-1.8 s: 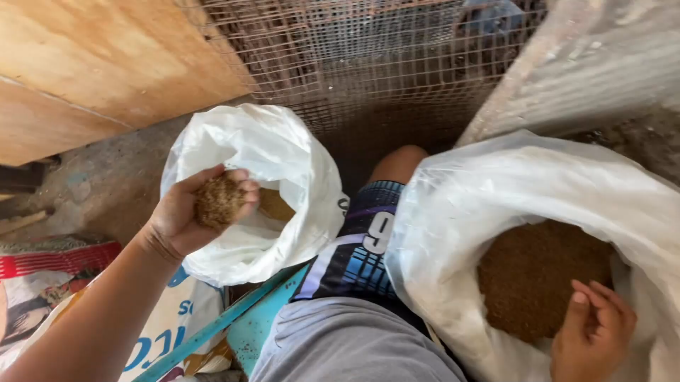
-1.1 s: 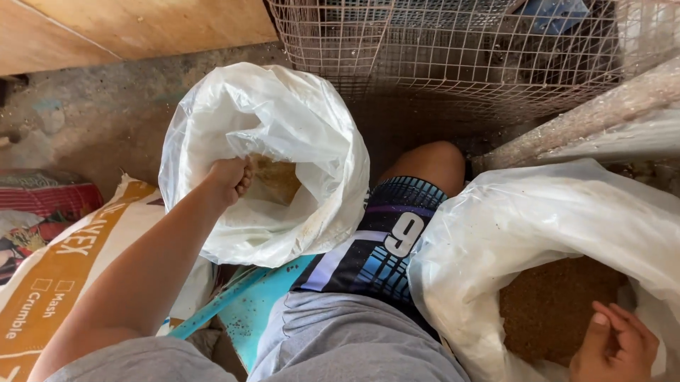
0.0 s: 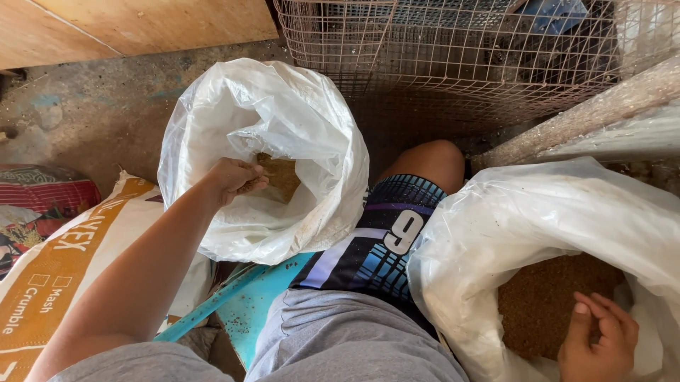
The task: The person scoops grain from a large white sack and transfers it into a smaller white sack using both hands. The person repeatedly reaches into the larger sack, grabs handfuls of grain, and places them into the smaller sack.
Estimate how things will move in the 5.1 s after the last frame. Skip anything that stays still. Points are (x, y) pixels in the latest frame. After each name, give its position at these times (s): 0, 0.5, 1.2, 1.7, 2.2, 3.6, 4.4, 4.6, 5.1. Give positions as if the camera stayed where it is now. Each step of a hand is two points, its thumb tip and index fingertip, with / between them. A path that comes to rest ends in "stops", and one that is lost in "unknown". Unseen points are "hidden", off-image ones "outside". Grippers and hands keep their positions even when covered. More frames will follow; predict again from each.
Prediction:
handful of brown grain: hidden hidden hidden hidden hidden hidden (596, 323) (593, 323) (546, 305)
left hand: (261, 169)/(262, 172) (260, 161)/(258, 177) (260, 165)/(261, 181) (255, 155)/(261, 184) (242, 181)/(246, 178) (482, 291)/(505, 279) (615, 357)/(586, 296) (629, 303)/(591, 292) (559, 275)/(554, 281)
right hand: (582, 301)/(585, 294) (578, 303)/(581, 294) (572, 305)/(571, 296) (572, 304)/(570, 295) (571, 306)/(569, 297) (489, 341)/(532, 322) (660, 357)/(600, 326) outside/(607, 329) (635, 333)/(612, 296)

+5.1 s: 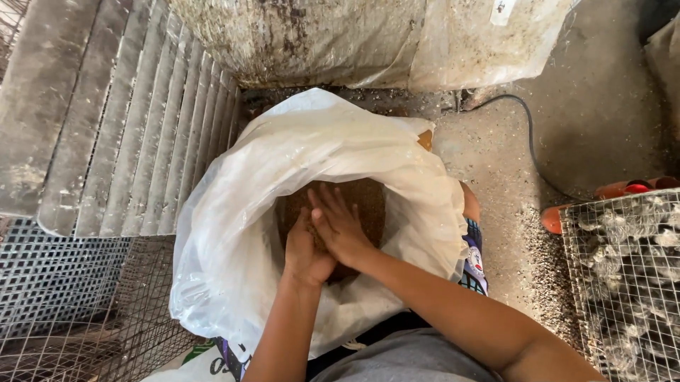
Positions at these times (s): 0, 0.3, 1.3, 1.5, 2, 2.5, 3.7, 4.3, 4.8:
left hand: (301, 214)/(319, 205) (301, 210)/(326, 201) (299, 208)/(319, 204) (302, 202)/(324, 195) (292, 202)/(320, 198) (298, 212)/(312, 216) (309, 217)/(317, 217) (290, 208)/(314, 207) (317, 215)/(319, 208)
right hand: (314, 209)/(311, 189) (314, 202)/(316, 186) (304, 213)/(301, 201) (317, 194)/(315, 182) (306, 203)/(305, 187) (329, 223)/(321, 213) (337, 216)/(331, 207) (308, 234)/(298, 215) (346, 225)/(335, 213)

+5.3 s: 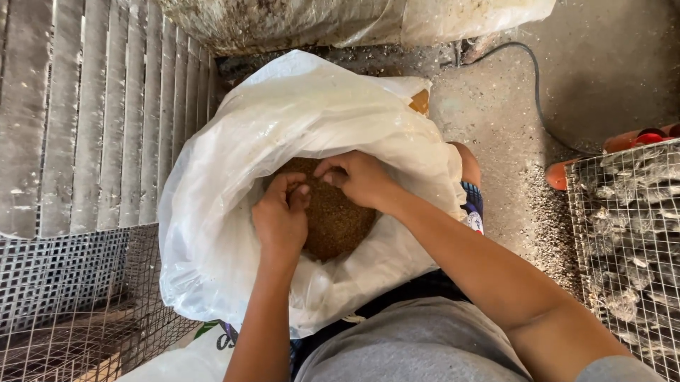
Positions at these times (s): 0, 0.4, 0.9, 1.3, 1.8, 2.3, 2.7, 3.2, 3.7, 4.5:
left hand: (302, 186)/(305, 182) (294, 184)/(302, 190) (300, 188)/(302, 200) (305, 231)/(305, 218) (306, 192)/(305, 194) (302, 187)/(306, 192) (309, 185)/(300, 202) (301, 195)/(303, 199) (298, 193)/(301, 200) (325, 228)/(326, 213)
right hand: (326, 175)/(318, 174) (322, 169)/(314, 173) (312, 173)/(326, 188) (341, 209)/(320, 199) (330, 168)/(318, 170) (336, 173)/(318, 160) (337, 187)/(328, 173) (322, 172)/(324, 176) (317, 173)/(325, 180) (346, 201)/(337, 193)

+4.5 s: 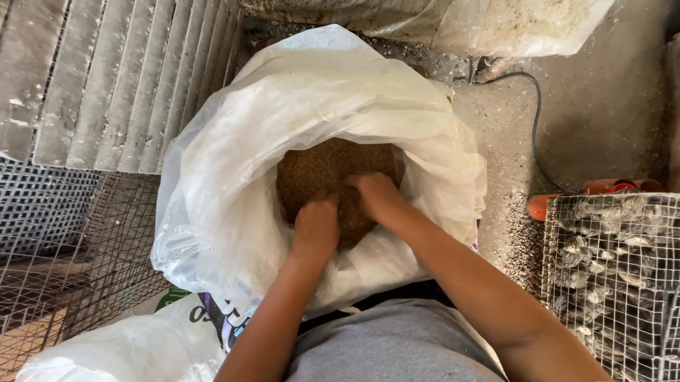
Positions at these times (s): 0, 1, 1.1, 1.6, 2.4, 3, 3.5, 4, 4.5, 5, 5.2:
left hand: (330, 215)/(333, 201) (323, 175)/(323, 185) (325, 172)/(321, 183) (322, 173)/(312, 156) (309, 179)/(304, 166) (320, 190)/(308, 181) (317, 191)/(307, 182) (315, 194)/(308, 183) stops
right hand: (356, 192)/(347, 182) (355, 162)/(347, 156) (361, 148)/(351, 154) (354, 190)/(347, 178) (350, 154)/(346, 155) (359, 163)/(357, 160) (349, 173)/(348, 168) (353, 153)/(345, 150) (351, 158)/(342, 149) (366, 151)/(352, 142) (364, 151)/(352, 150)

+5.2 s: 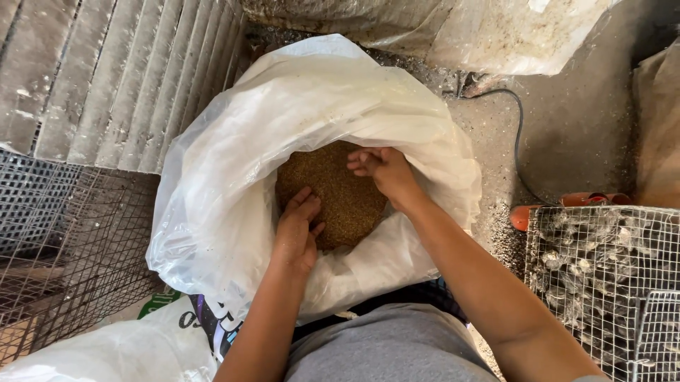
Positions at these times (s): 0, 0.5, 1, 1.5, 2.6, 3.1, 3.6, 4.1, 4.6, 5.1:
right hand: (364, 156)/(351, 154) (349, 188)/(340, 181) (354, 163)/(349, 161) (348, 163)/(353, 171) (338, 183)/(338, 186) (358, 168)/(348, 167) (359, 205)/(345, 187) (350, 163)/(351, 170) (350, 155)/(353, 164) (353, 155)/(349, 166)

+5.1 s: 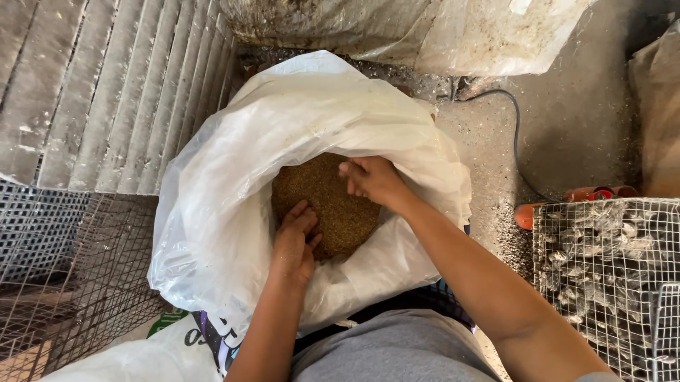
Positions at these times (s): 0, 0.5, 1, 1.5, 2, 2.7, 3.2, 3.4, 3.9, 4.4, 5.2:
handful of brown grain: hidden hidden hidden hidden hidden hidden hidden hidden hidden (319, 211) (327, 197)
left hand: (311, 211)/(303, 200) (310, 212)/(303, 201) (311, 211)/(304, 199) (310, 212)/(302, 200) (310, 212)/(302, 200) (310, 211)/(303, 200) (310, 210)/(303, 199) (308, 212)/(298, 201) (293, 212)/(282, 206) (306, 187)/(325, 182) (306, 178)/(332, 167)
right hand: (344, 166)/(342, 176) (346, 168)/(345, 163) (360, 212)/(343, 199) (350, 175)/(339, 173) (354, 167)/(345, 167) (338, 175)/(346, 179) (339, 173)/(352, 177) (339, 162)/(348, 175) (327, 240)/(315, 205) (311, 212)/(305, 187) (338, 173)/(339, 170)

